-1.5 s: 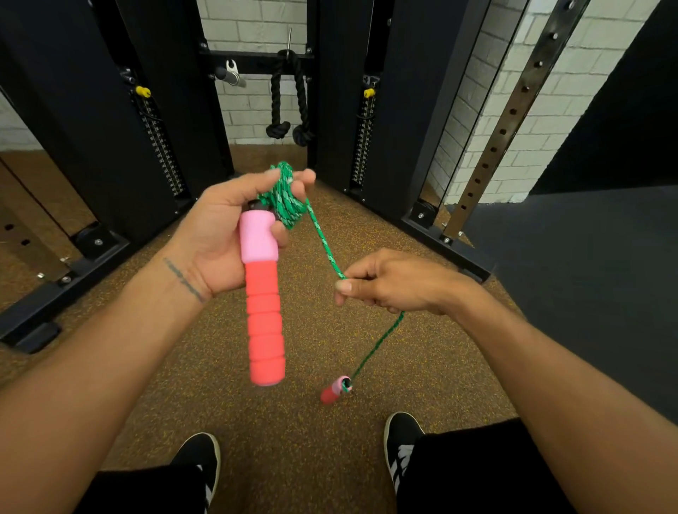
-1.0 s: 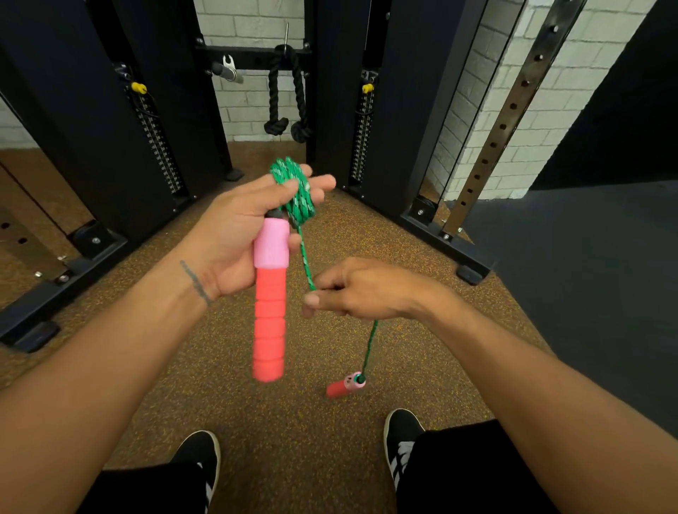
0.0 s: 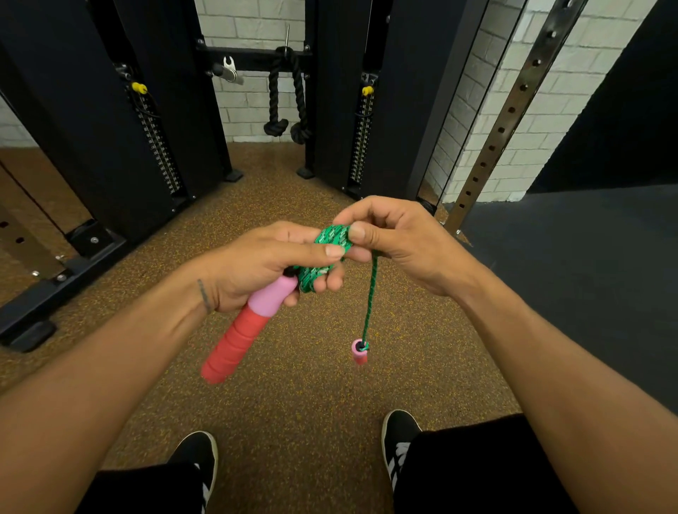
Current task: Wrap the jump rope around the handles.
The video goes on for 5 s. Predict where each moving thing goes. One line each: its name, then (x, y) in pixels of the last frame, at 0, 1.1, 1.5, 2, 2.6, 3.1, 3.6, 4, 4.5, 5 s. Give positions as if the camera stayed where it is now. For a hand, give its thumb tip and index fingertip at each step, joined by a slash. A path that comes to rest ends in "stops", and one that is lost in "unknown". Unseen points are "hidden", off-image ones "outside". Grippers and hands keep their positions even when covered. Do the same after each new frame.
green jump rope with red and pink handles: (312, 267) (296, 241) (291, 241) (282, 241) (300, 262) (309, 272) (313, 267) (289, 225) (304, 238) (310, 275)
left hand: (344, 255)/(361, 264) (315, 195)/(337, 194) (316, 240)/(328, 203) (305, 215)/(314, 208) (314, 277)/(336, 241) (334, 281)/(344, 270) (326, 240)/(367, 229) (281, 171)/(317, 161) (311, 252)/(314, 238) (319, 310)/(310, 294)
right hand: (348, 234)/(339, 226) (305, 274)/(296, 289) (303, 284)/(294, 298) (315, 292)/(308, 311) (325, 279)/(323, 294) (333, 252)/(343, 240) (349, 201)/(314, 227) (321, 242)/(317, 242) (311, 277)/(299, 259) (313, 309)/(300, 238)

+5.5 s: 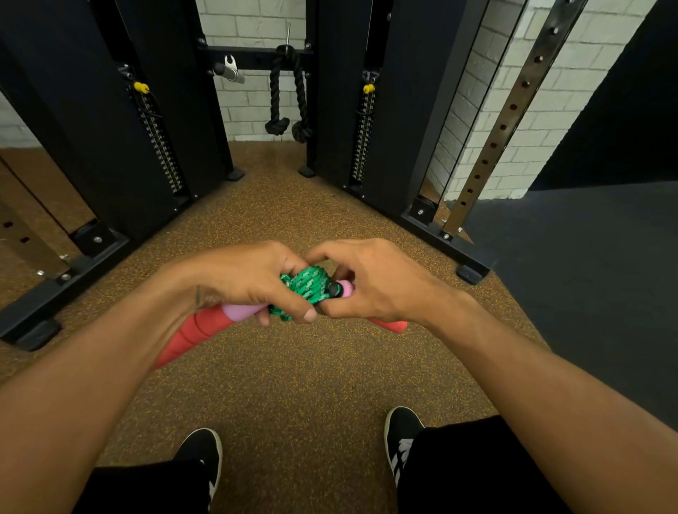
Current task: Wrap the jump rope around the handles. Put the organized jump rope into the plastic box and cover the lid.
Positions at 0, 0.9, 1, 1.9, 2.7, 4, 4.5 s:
green jump rope with red and pink handles: (303, 291) (317, 285) (315, 284) (316, 269) (83, 263) outside outside
left hand: (316, 319)/(315, 308) (321, 253)/(314, 250) (320, 252)/(319, 251) (315, 267)/(313, 241) (70, 227)/(36, 185) outside outside
right hand: (314, 304)/(304, 259) (329, 280)/(328, 262) (325, 278)/(324, 249) (318, 265)/(320, 264) (112, 217)/(116, 213) outside outside

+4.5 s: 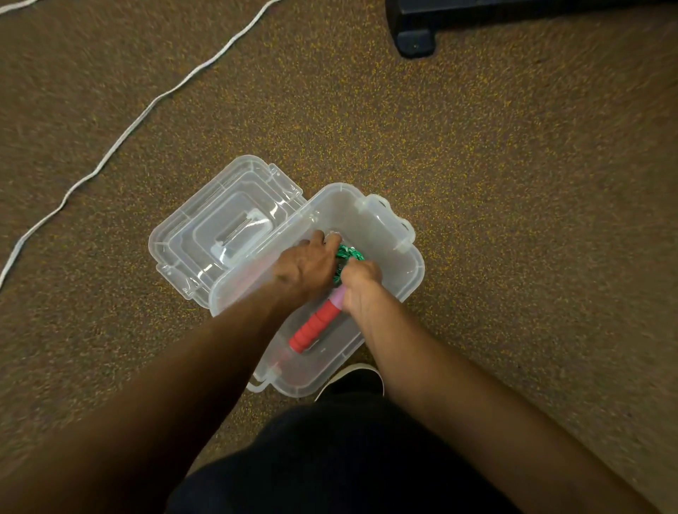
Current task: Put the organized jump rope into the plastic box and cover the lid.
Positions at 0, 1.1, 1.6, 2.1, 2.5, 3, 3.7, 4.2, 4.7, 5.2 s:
green jump rope with red and pink handles: (339, 278) (317, 279) stops
clear plastic box lid: (228, 231) (228, 231) (228, 231) (233, 233) (219, 206) (253, 180) (318, 276) (318, 284) (317, 280) (316, 286)
left hand: (336, 265)/(333, 238) (334, 255)/(326, 259) (237, 162)/(235, 166) (225, 177)/(218, 171) (217, 110)/(210, 125) (321, 137)/(296, 121) (419, 288)/(412, 238) (398, 316)/(396, 265) (399, 311)/(399, 261) (415, 303)/(395, 219)
right hand: (344, 264)/(341, 270) (327, 239)/(318, 245) (294, 172)/(300, 178) (299, 208)/(313, 209) (309, 180)/(307, 181) (347, 141)/(332, 136) (386, 219)/(383, 205) (383, 233)/(383, 209) (384, 235)/(386, 248) (387, 234)/(401, 223)

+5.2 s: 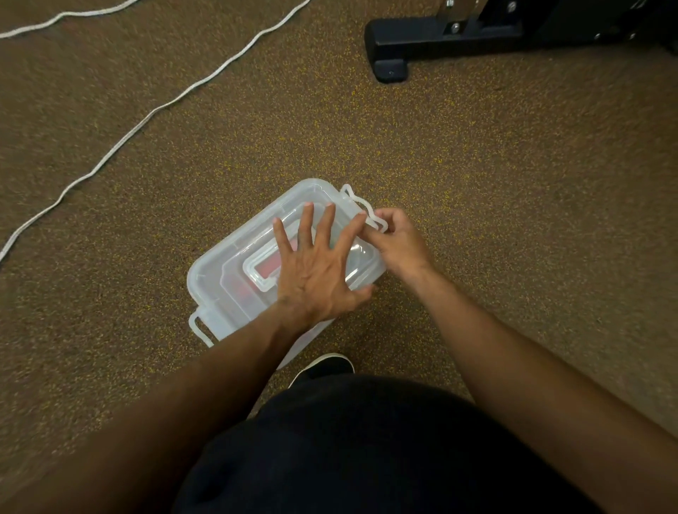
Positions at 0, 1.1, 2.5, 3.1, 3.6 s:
clear plastic box lid: (286, 265) (283, 271) (275, 285) (279, 281) (287, 298)
left hand: (377, 285)/(359, 210) (372, 276)/(352, 208) (239, 312)/(224, 319) (232, 308)/(207, 316) (457, 213)/(433, 200)
right hand: (353, 225)/(369, 218) (355, 240)/(362, 203) (257, 351)/(253, 276) (259, 350)/(256, 280) (453, 262)/(445, 243)

